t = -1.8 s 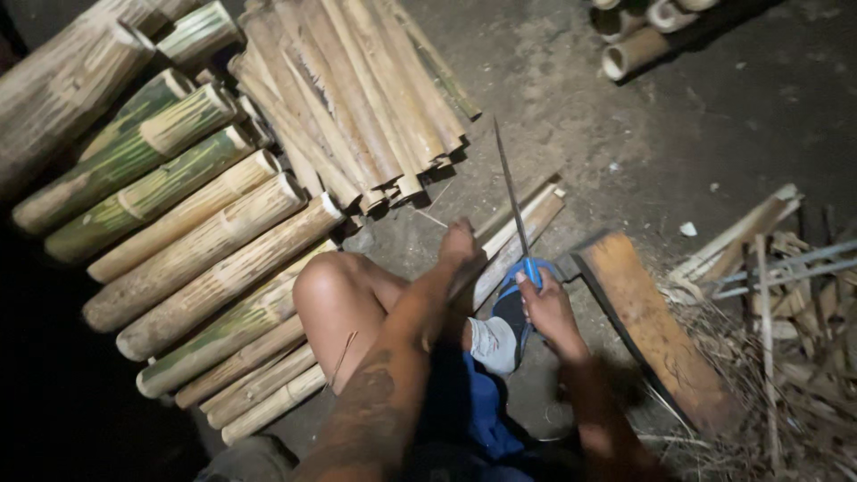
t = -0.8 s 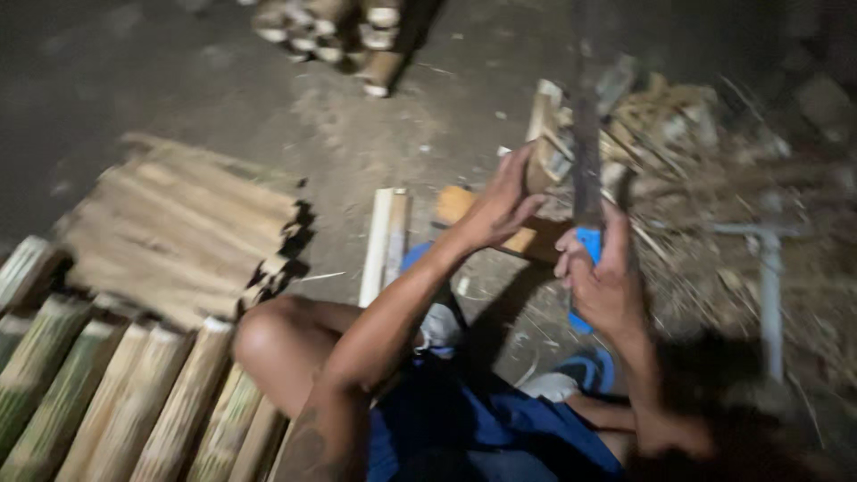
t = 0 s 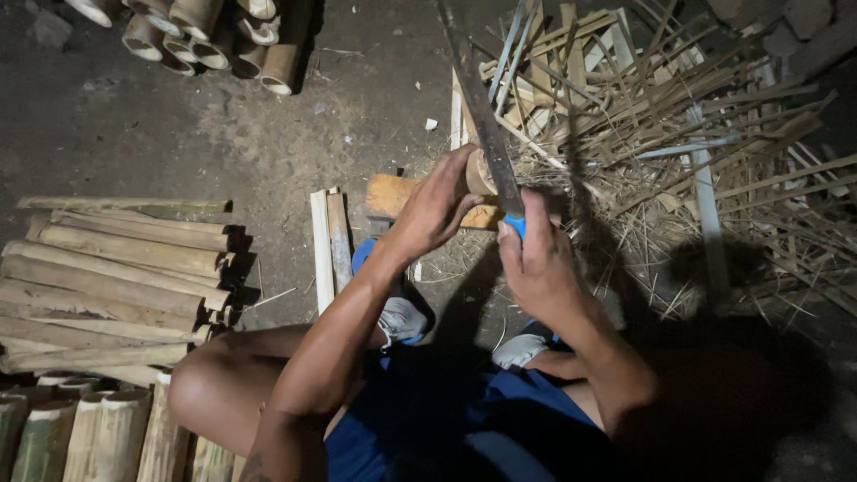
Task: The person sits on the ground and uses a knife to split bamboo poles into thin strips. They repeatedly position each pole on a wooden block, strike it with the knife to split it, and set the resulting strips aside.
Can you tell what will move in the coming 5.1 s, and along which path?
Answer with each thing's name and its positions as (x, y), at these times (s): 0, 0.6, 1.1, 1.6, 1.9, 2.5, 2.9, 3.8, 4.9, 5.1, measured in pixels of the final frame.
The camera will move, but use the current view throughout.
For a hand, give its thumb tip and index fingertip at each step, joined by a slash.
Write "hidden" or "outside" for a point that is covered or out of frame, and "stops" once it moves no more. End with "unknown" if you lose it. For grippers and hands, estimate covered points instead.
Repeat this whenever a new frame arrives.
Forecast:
blue-handled machete: (485, 127) (482, 102) (478, 84) (458, 129) (466, 139) (478, 172) (472, 189) (485, 126) (470, 214) (478, 192)
curved bamboo slat: (482, 177) (494, 159) (481, 142) (487, 152) (505, 145) (472, 120) (453, 84) (449, 58) (415, 135) (417, 146)
left hand: (483, 199)/(473, 144) (489, 182)/(474, 123) outside (410, 21)/(386, 3) (432, 53)/(422, 49) (459, 113)/(475, 105) (450, 66)/(448, 29) (445, 47)/(432, 6) (398, 78)/(378, 54) (391, 93)/(381, 86)
right hand: (507, 227)/(518, 197) (524, 207)/(538, 188) (536, 189)/(551, 165) (522, 199)/(535, 189) (517, 213)/(531, 177) (466, 208)/(475, 197) (477, 219)/(490, 194) (482, 186)/(498, 157) (480, 261)/(492, 241) (484, 247)/(501, 231)

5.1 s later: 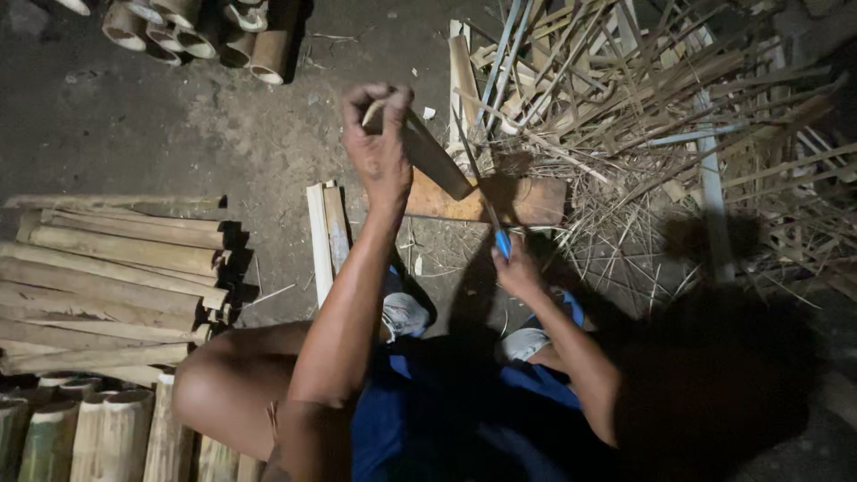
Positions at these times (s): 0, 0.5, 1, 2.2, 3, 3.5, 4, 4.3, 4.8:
blue-handled machete: (481, 191) (453, 141) (451, 154) (468, 199) (478, 200) (476, 201) (441, 174) (472, 194) (457, 188)
curved bamboo slat: (424, 151) (440, 155) (437, 149) (432, 160) (413, 172) (420, 137) (419, 160) (415, 169) (414, 167)
left hand: (398, 98)/(386, 90) (439, 117)/(429, 115) (417, 109)/(413, 105) (407, 111)/(397, 116) (374, 158)/(364, 128) (435, 138)/(435, 120) (369, 117)/(397, 112) (350, 124)/(383, 131) (361, 115)/(389, 139)
right hand: (489, 247)/(505, 230) (486, 234)/(498, 217) (477, 227)/(488, 215) (472, 236)/(481, 233) (479, 238)/(490, 234) (484, 246)/(496, 242) (464, 238)/(470, 227) (475, 236)/(485, 228) (468, 240)/(479, 223)

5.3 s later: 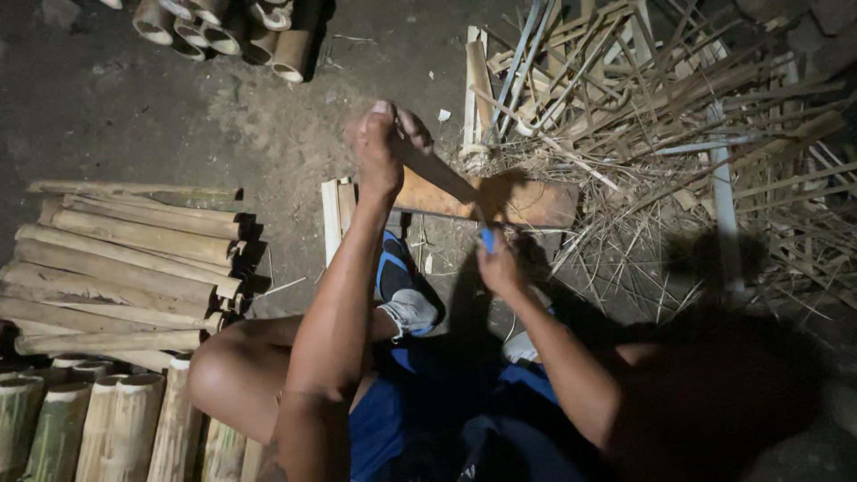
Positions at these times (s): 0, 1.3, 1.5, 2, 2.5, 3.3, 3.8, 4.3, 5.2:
blue-handled machete: (475, 198) (477, 186) (472, 198) (442, 184) (330, 222) (299, 249) (316, 232) (347, 162) (588, 123)
curved bamboo slat: (428, 166) (423, 127) (416, 129) (335, 97) (224, 236) (82, 273) (82, 273) hidden hidden
pale bamboo slat: (331, 230) (331, 230) (331, 230) (331, 230) (331, 230) (331, 230) (321, 253) (255, 152) (553, 169)
left hand: (381, 105)/(404, 127) (413, 86)/(367, 62) (408, 98)/(362, 83) (369, 126)/(350, 122) (298, 243)/(277, 252) (288, 255)/(284, 263) (312, 279)/(305, 278) (300, 187)/(266, 165) (570, 205)/(567, 132)
right hand: (481, 241)/(492, 232) (472, 225)/(485, 224) (476, 236)/(488, 230) (453, 233)/(465, 226) (379, 262)/(388, 260) (350, 281)/(358, 269) (359, 273)/(368, 272) (383, 230)/(389, 236) (593, 225)/(597, 195)

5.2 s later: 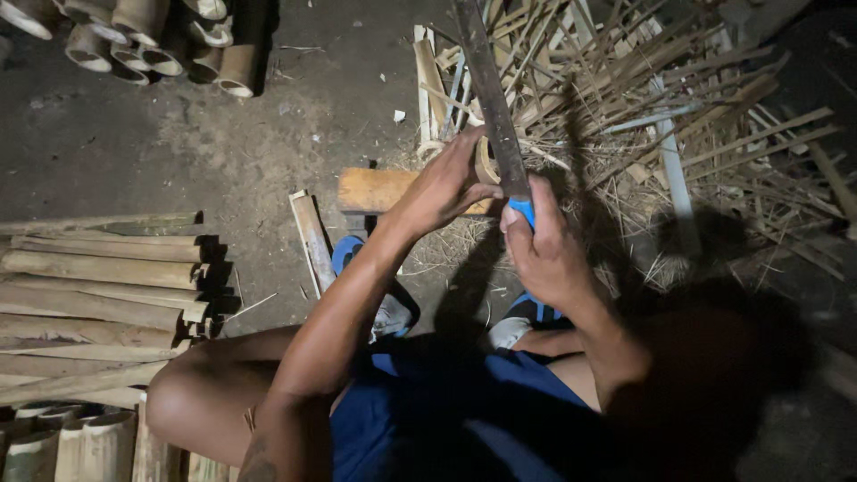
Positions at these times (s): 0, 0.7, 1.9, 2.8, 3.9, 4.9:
blue-handled machete: (495, 114) (498, 101) (419, 129) (445, 167) (456, 166) (426, 128)
pale bamboo slat: (486, 163) (494, 164) (445, 149) (420, 79) (422, 52) (403, 138)
left hand: (499, 196)/(487, 126) (500, 189)/(488, 126) (391, 29)/(372, 13) (403, 45)/(402, 22) (417, 27)/outside (398, 98)/(392, 93)
right hand: (514, 212)/(514, 183) (516, 207)/(529, 187) (464, 174)/(476, 140) (444, 191)/(454, 184) (450, 174)/(454, 164) (462, 207)/(452, 214)

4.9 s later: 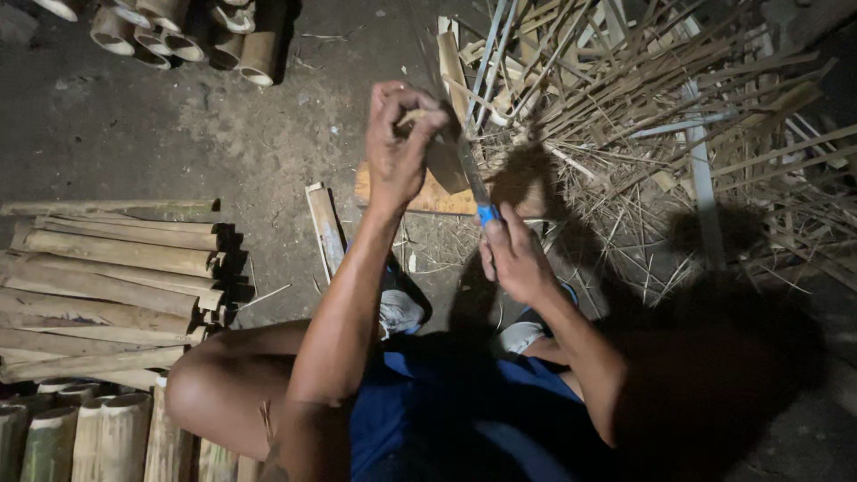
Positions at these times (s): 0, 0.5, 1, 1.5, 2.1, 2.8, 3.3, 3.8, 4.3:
blue-handled machete: (459, 141) (474, 192) (438, 145) (478, 193) (447, 159) (434, 123) (475, 183) (481, 201) (439, 193)
pale bamboo slat: (439, 154) (439, 160) (423, 146) (419, 152) (428, 142) (436, 141) (497, 271) (423, 129) (403, 173)
left hand: (441, 117)/(433, 111) (427, 118)/(424, 113) (400, 102)/(397, 97) (384, 121)/(369, 91) (403, 108)/(389, 109) (427, 97)/(415, 89) (458, 200)/(478, 200) (435, 132)/(434, 104) (332, 128)/(368, 134)
right hand: (493, 223)/(481, 229) (496, 228)/(502, 230) (462, 225)/(463, 226) (486, 229)/(486, 245) (464, 217)/(469, 209) (483, 216)/(483, 217) (479, 235)/(485, 249) (487, 237)/(486, 257) (463, 235)/(470, 221)

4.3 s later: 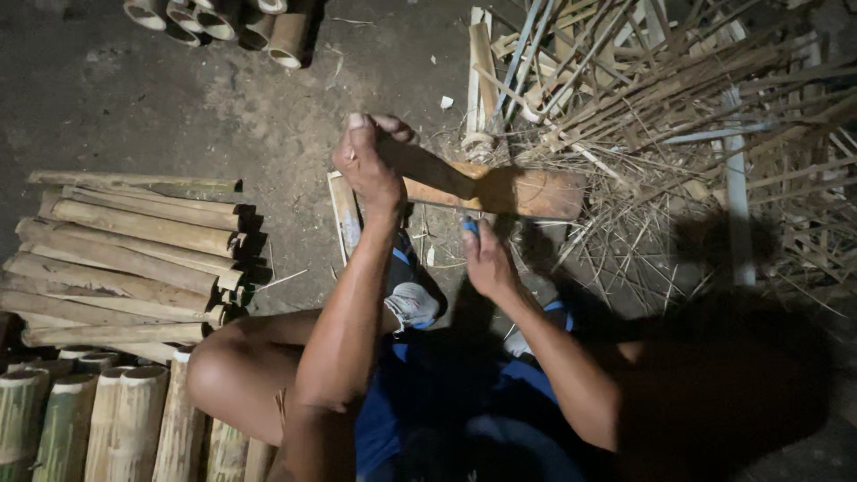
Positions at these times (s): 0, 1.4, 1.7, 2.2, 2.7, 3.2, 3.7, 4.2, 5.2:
blue-handled machete: (457, 187) (497, 203) (473, 185) (500, 201) (440, 204) (304, 248) (267, 249) (324, 230) (522, 145)
pale bamboo slat: (423, 166) (437, 154) (425, 141) (387, 150) (304, 165) (189, 278) (103, 284) (103, 284) hidden
brown-streaked bamboo slat: (345, 221) (345, 221) (345, 221) (345, 221) (345, 221) (345, 221) (345, 221) (257, 283) (484, 151)
left hand: (356, 118)/(392, 125) (424, 113)/(389, 95) (402, 98)/(349, 86) (398, 148)/(396, 151) (380, 204)/(371, 202) (254, 270)/(240, 277) (223, 275)/(217, 282) (340, 284)/(322, 277) (497, 174)/(468, 106)
right hand: (479, 231)/(486, 218) (494, 235)/(500, 237) (492, 225)/(494, 217) (505, 233)/(503, 254) (462, 241)/(467, 259) (354, 281)/(370, 272) (328, 280)/(340, 269) (371, 274)/(381, 270) (539, 239)/(543, 183)

